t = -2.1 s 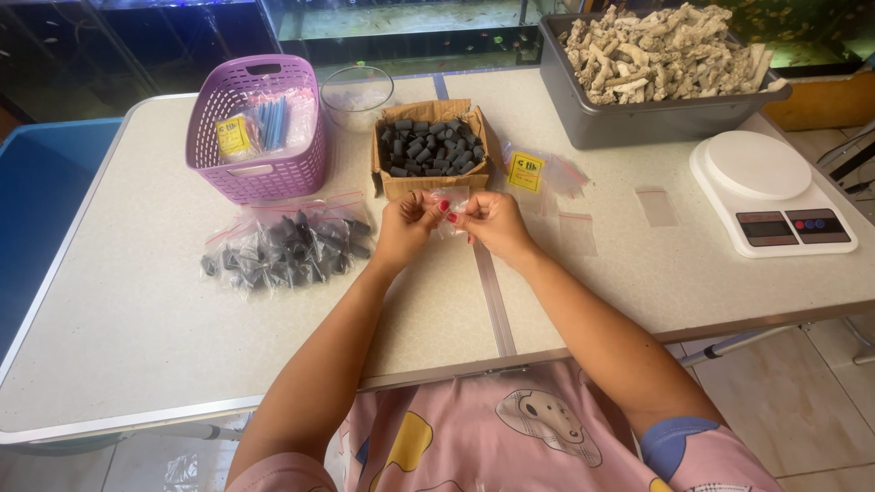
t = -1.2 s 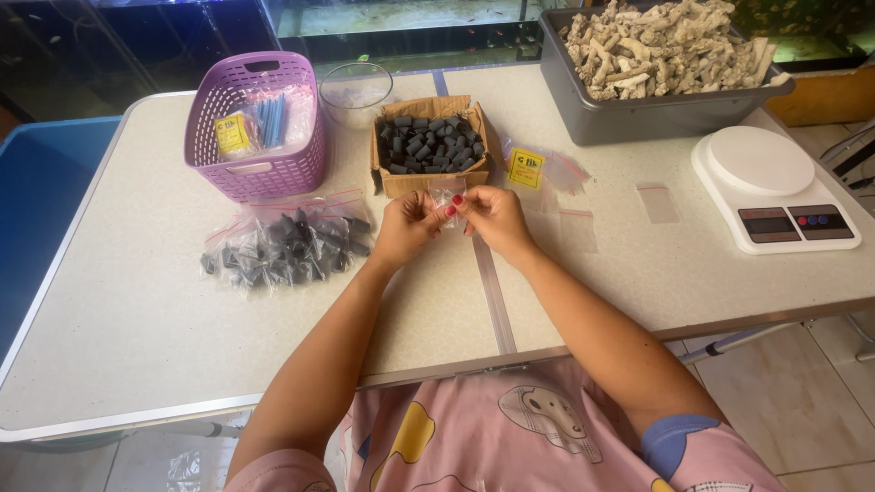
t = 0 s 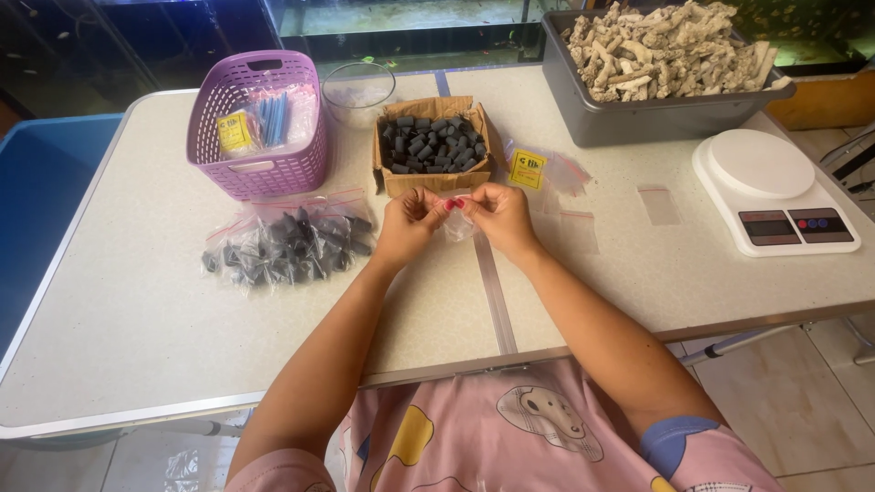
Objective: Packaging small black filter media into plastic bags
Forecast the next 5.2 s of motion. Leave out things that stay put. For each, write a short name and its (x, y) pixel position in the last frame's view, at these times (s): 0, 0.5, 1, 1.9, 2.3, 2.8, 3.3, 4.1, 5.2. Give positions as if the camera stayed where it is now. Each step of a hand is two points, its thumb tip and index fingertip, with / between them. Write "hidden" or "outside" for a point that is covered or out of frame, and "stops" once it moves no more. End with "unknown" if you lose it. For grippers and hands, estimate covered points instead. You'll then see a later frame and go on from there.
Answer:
small clear zip bag: (457, 221) (447, 207) (459, 193) (443, 215) (445, 221) (449, 213) (445, 225) (448, 221) (447, 234)
left hand: (454, 203)/(446, 206) (449, 206)/(438, 209) (457, 212)/(451, 210) (450, 205)/(446, 205) (446, 206)/(445, 210) (451, 207)/(450, 204) (448, 203)/(444, 202) (459, 214)/(439, 211) (448, 240)/(441, 230)
right hand: (456, 200)/(465, 207) (446, 209)/(448, 207) (461, 198)/(462, 206) (444, 216)/(447, 216) (450, 207)/(451, 198) (456, 204)/(459, 199) (452, 207)/(452, 201) (454, 205)/(450, 202) (446, 223)/(445, 218)

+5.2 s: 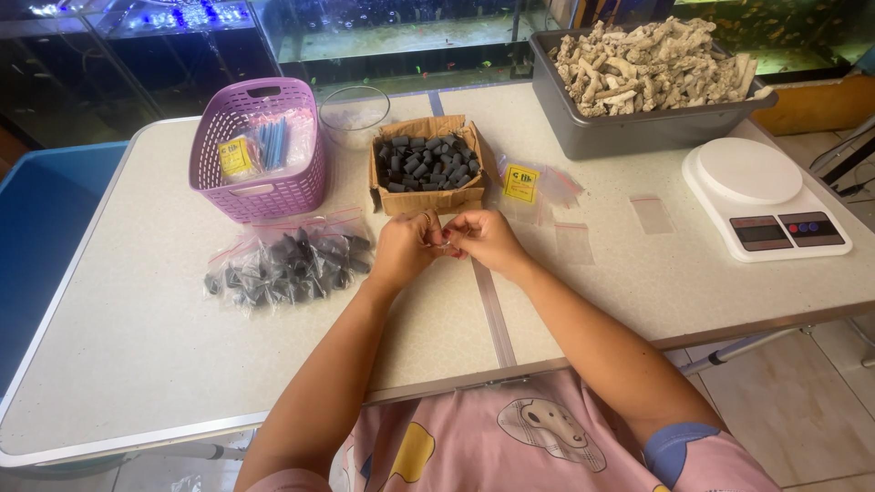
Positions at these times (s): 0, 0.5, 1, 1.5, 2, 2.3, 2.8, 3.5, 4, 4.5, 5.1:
small clear zip bag: (444, 246) (449, 223) (447, 230) (450, 224) (443, 231) (440, 229) (445, 232) stops
black filter media pellet: hidden hidden hidden hidden hidden hidden hidden (401, 152) (469, 188) (467, 207) hidden
left hand: (446, 252)/(438, 243) (444, 217)/(437, 214) (437, 213)/(437, 220) (458, 231)/(441, 196) (462, 244)/(451, 219) (457, 238)/(444, 220) (463, 246)/(447, 227) (461, 247)/(449, 227) (460, 236)/(445, 217) stops
right hand: (443, 236)/(442, 231) (455, 217)/(456, 218) (451, 217)/(452, 220) (458, 219)/(459, 209) (452, 220)/(457, 206) (457, 209)/(460, 201) (418, 163)/(404, 158) (399, 157)/(404, 147) (469, 188)/(475, 175) (460, 214)/(465, 200) (456, 214)/(450, 215)

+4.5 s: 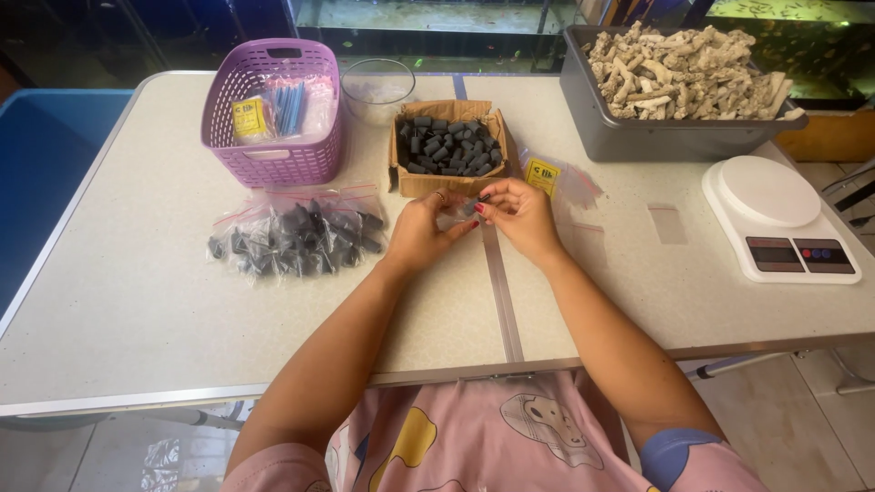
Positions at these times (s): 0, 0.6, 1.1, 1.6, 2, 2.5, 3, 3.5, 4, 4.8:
black filter media pellet: (483, 200) hidden hidden (475, 216) (473, 220) (472, 223) (462, 223) (460, 222) (466, 220) (459, 225)
left hand: (474, 226)/(462, 205) (471, 228)/(467, 208) (486, 230)/(474, 200) (477, 229)/(466, 214) (462, 219)/(459, 219) (467, 207)/(464, 205) (458, 200)/(455, 201) (455, 198)/(450, 201) (464, 204)/(458, 197) (462, 202)/(458, 204)
right hand: (475, 206)/(482, 192) (471, 205)/(465, 206) (481, 197)/(476, 193) (480, 202)/(485, 184) (486, 195)/(491, 185) (480, 198)/(483, 190) (477, 202)/(481, 192) (478, 202)/(482, 195) stops

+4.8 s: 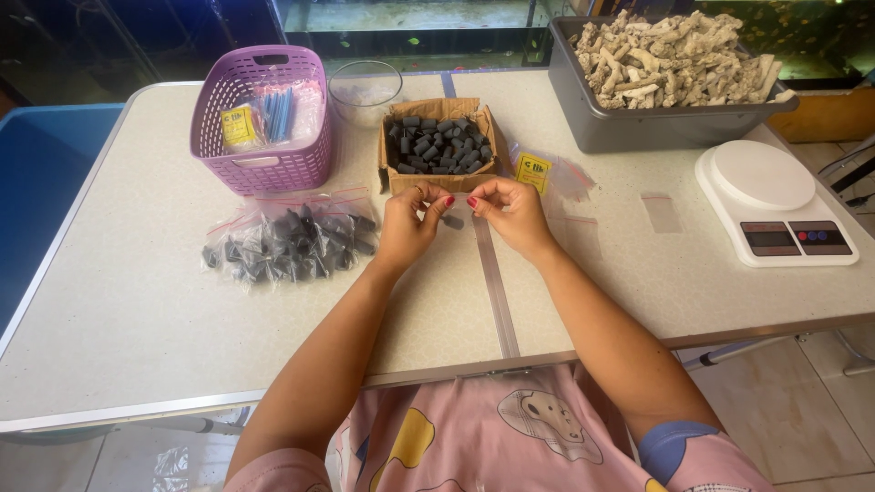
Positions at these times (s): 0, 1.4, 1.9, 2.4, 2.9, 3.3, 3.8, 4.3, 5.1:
left hand: (453, 198)/(450, 200) (466, 207)/(462, 204) (458, 206)/(454, 206) (454, 200)/(453, 199) (337, 180)/(332, 183) (362, 195)/(332, 169) (377, 218)/(345, 198) (384, 211)/(362, 189) (434, 196)/(434, 190)
right hand: (467, 200)/(469, 193) (462, 208)/(463, 205) (459, 211)/(462, 208) (473, 201)/(471, 196) (483, 201)/(480, 195) (477, 218)/(473, 208) (553, 188)/(562, 180) (564, 182)/(562, 187) (633, 128)/(616, 118)

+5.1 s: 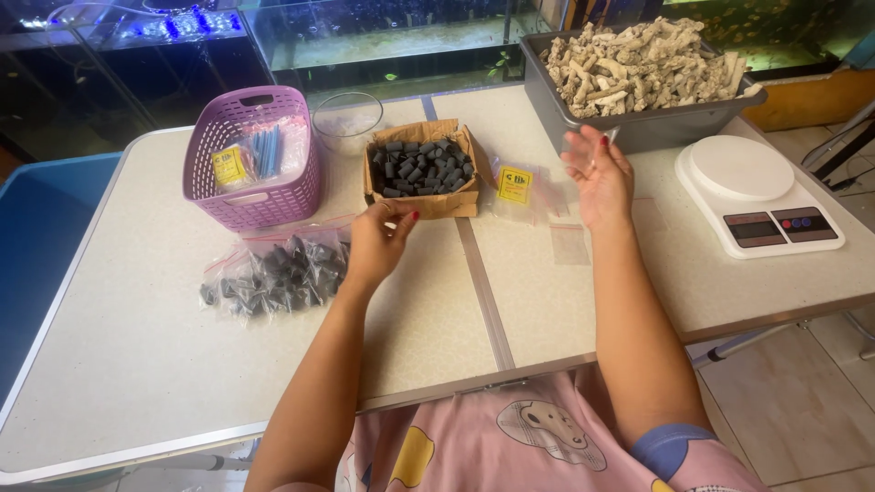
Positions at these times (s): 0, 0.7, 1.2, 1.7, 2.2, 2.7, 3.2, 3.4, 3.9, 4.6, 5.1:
small clear zip bag: (596, 148) (456, 235) (441, 234) (447, 227) (445, 223) (442, 220) (447, 223) (441, 214) (441, 231) (435, 230) (442, 206)
left hand: (419, 216)/(419, 211) (443, 232)/(438, 228) (438, 224)/(435, 227) (444, 224)/(437, 228) (455, 228)/(441, 222) (438, 218)/(438, 224) (451, 228)/(447, 220) (456, 227)/(448, 213) (441, 216)/(434, 223) (433, 211)/(426, 219) (440, 208)/(436, 206)
right hand: (603, 136)/(587, 127) (452, 216)/(437, 205) (432, 251)/(436, 247) (433, 244)/(446, 244) (439, 225)/(435, 218) (453, 208)/(449, 207) (445, 217)/(443, 218) (450, 218)/(457, 216) (441, 218)/(444, 211) (433, 231)/(434, 224) (447, 222)/(448, 233)

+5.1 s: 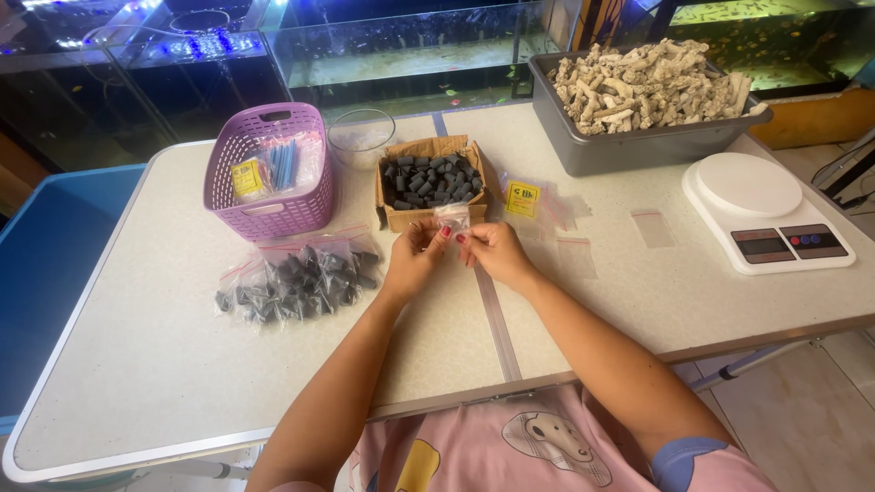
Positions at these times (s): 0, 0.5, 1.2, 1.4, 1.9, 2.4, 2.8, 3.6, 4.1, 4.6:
small clear zip bag: (453, 223) (443, 232) (444, 233) (449, 245) (457, 228) (458, 236) (457, 228) (452, 230) (451, 256) (455, 254)
left hand: (451, 225)/(446, 222) (450, 231)/(441, 236) (450, 238)/(437, 241) (446, 236)/(446, 239) (453, 240)/(449, 239) (452, 240)/(448, 242) (451, 242)/(448, 245) (457, 247)/(446, 247) (450, 237)/(448, 238) (460, 239)/(452, 229)
right hand: (458, 239)/(458, 249) (450, 249)/(452, 250) (445, 242)/(444, 237) (454, 244)/(453, 237) (460, 234)/(464, 231) (454, 238)/(459, 238) (458, 234)/(460, 236) (460, 232)/(459, 230) (447, 243)/(448, 229) (458, 236)/(458, 239)

